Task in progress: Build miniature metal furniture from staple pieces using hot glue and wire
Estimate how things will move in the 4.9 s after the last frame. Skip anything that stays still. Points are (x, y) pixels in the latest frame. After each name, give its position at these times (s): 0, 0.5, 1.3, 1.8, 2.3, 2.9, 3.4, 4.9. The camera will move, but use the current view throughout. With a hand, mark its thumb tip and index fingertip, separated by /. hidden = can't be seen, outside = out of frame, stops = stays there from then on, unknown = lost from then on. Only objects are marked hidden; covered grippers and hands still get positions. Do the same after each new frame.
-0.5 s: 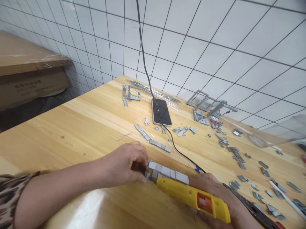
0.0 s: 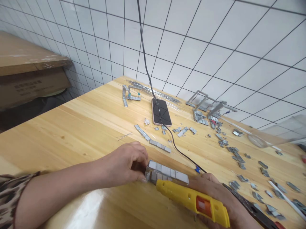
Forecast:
yellow hot glue gun: (193, 200) (194, 198) (217, 159) (204, 150) stops
right hand: (191, 203)/(180, 185) (192, 201)/(180, 182) (219, 156)/(211, 148) (219, 161)/(207, 153) (163, 178)/(166, 181) (163, 180)/(165, 181) (161, 180)/(158, 180) (169, 182)/(168, 188)

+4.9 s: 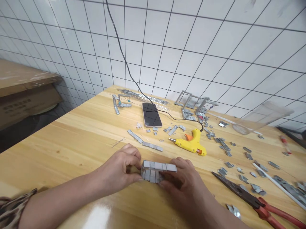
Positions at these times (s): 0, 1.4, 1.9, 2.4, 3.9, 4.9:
left hand: (141, 177)/(135, 177) (140, 176)/(136, 177) (139, 175)/(137, 177) (138, 178)/(141, 169) (137, 175)/(135, 175) (137, 175)/(140, 166)
right hand: (165, 179)/(164, 185) (164, 179)/(161, 180) (164, 178)/(159, 180) (168, 182)/(172, 186) (159, 180)/(160, 184) (198, 198)/(197, 201)

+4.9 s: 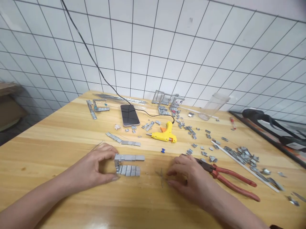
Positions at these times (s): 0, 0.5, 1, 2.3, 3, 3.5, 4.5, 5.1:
short thin wire piece: (161, 179) (161, 179) (161, 179) (162, 194) (161, 192) (163, 188) (163, 181) (164, 184)
short thin wire piece: (159, 174) (159, 174) (160, 174) hidden (162, 190) (164, 189) (167, 184) (161, 184)
right hand: (171, 178)/(169, 181) (172, 173)/(170, 178) (172, 177)/(170, 184) (176, 189)/(171, 194) (172, 189)/(170, 195) (171, 188)/(172, 192) (176, 178)/(178, 186) (169, 185)/(172, 193)

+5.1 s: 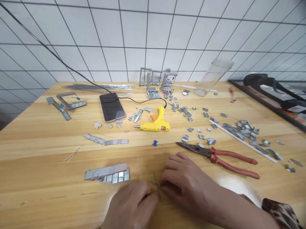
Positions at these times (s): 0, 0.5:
left hand: (156, 203)/(156, 204) (150, 186)/(154, 189)

